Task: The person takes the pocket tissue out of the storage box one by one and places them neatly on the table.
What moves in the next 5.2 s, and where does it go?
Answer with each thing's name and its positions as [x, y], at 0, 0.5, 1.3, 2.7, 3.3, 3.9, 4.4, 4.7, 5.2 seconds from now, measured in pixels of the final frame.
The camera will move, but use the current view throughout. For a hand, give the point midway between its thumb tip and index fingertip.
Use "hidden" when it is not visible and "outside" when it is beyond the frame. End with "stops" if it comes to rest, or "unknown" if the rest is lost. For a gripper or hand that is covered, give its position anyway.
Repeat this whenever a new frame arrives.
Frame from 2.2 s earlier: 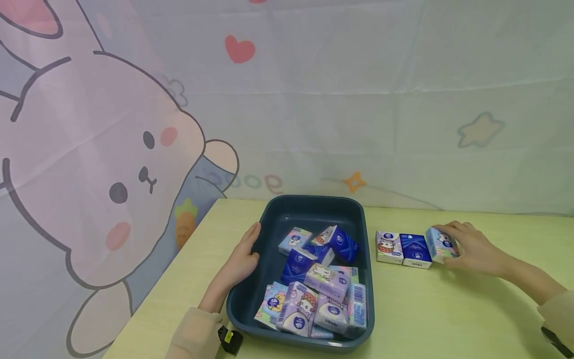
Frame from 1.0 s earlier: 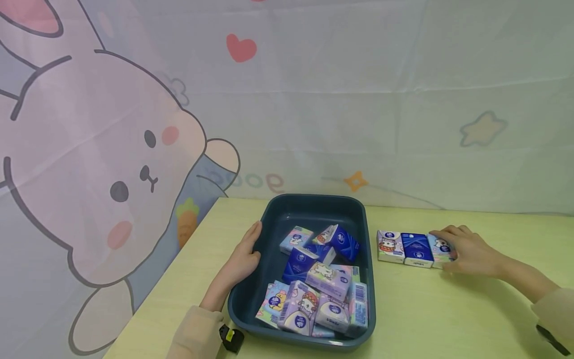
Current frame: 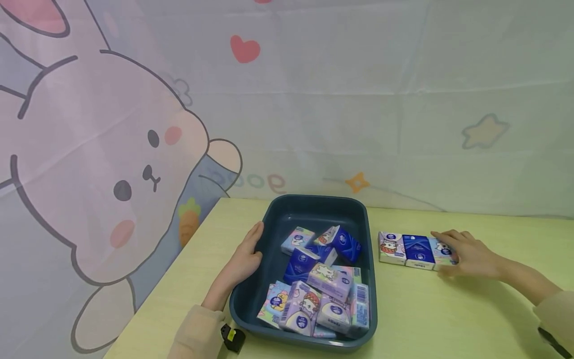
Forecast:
dark blue tissue pack: [346, 244] [346, 244] [346, 244] [346, 244] [343, 241] [343, 241] [342, 238] [342, 233] [348, 229]
right hand: [422, 247] [414, 235] [382, 223] [336, 235] [334, 234] [333, 234] [334, 231] [336, 226] [343, 219]

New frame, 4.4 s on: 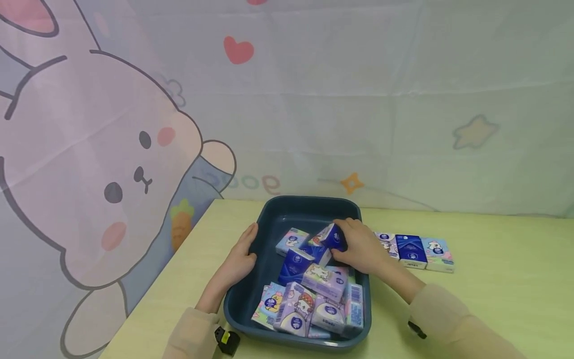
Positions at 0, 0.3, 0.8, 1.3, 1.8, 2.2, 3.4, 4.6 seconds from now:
dark blue tissue pack: [336, 238] [336, 233] [342, 229] [362, 227] [400, 224] [428, 227] [466, 245] [464, 254]
right hand: [328, 232] [330, 227] [337, 219] [357, 214] [393, 211] [418, 215] [458, 232] [451, 246]

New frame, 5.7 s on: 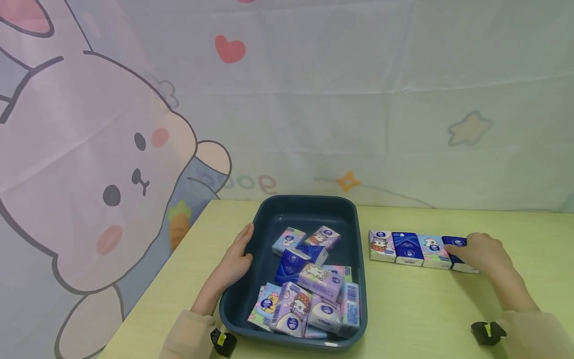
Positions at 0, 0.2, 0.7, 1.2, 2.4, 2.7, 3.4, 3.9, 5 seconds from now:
right hand: [445, 246] [445, 245] [445, 244] [446, 241] [422, 226] [410, 224] [375, 224] [348, 234] [325, 236]

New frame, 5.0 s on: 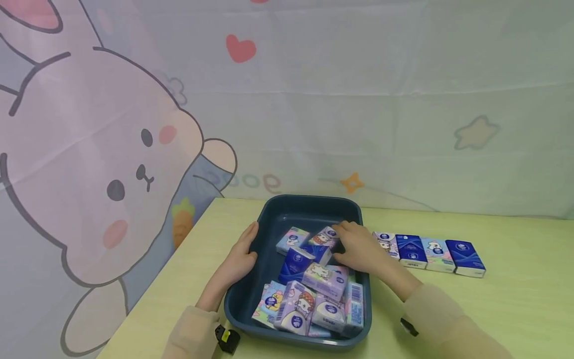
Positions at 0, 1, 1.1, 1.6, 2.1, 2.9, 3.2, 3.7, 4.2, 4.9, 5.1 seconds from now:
lilac tissue pack with red-hatted cat: [325, 239] [324, 238] [324, 238] [325, 239] [328, 237] [336, 235] [339, 231] [342, 231] [347, 233] [362, 236] [363, 237]
right hand: [329, 236] [326, 237] [325, 237] [325, 237] [328, 233] [337, 228] [341, 224] [343, 225] [346, 228] [360, 231] [361, 233]

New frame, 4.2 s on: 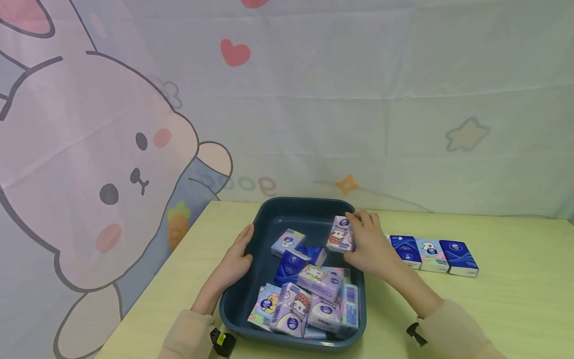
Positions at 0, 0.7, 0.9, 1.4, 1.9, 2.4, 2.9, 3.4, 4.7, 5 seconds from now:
lilac tissue pack with red-hatted cat: [342, 234] [357, 237] [358, 238] [368, 246] [376, 250] [382, 257] [383, 269] [383, 272] stops
right hand: [341, 229] [355, 232] [355, 234] [365, 240] [372, 245] [376, 251] [379, 264] stops

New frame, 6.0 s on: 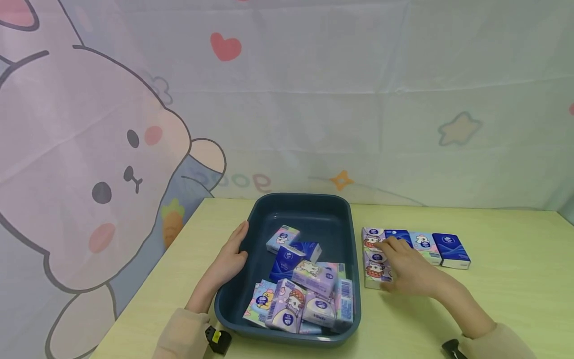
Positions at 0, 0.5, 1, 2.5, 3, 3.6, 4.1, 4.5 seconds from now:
lilac and green cartoon tissue pack: [313, 278] [313, 278] [313, 278] [312, 281] [312, 280] [314, 275] [317, 269] [322, 264]
right hand: [369, 260] [358, 247] [333, 245] [309, 273] [309, 275] [306, 269] [304, 264] [309, 259]

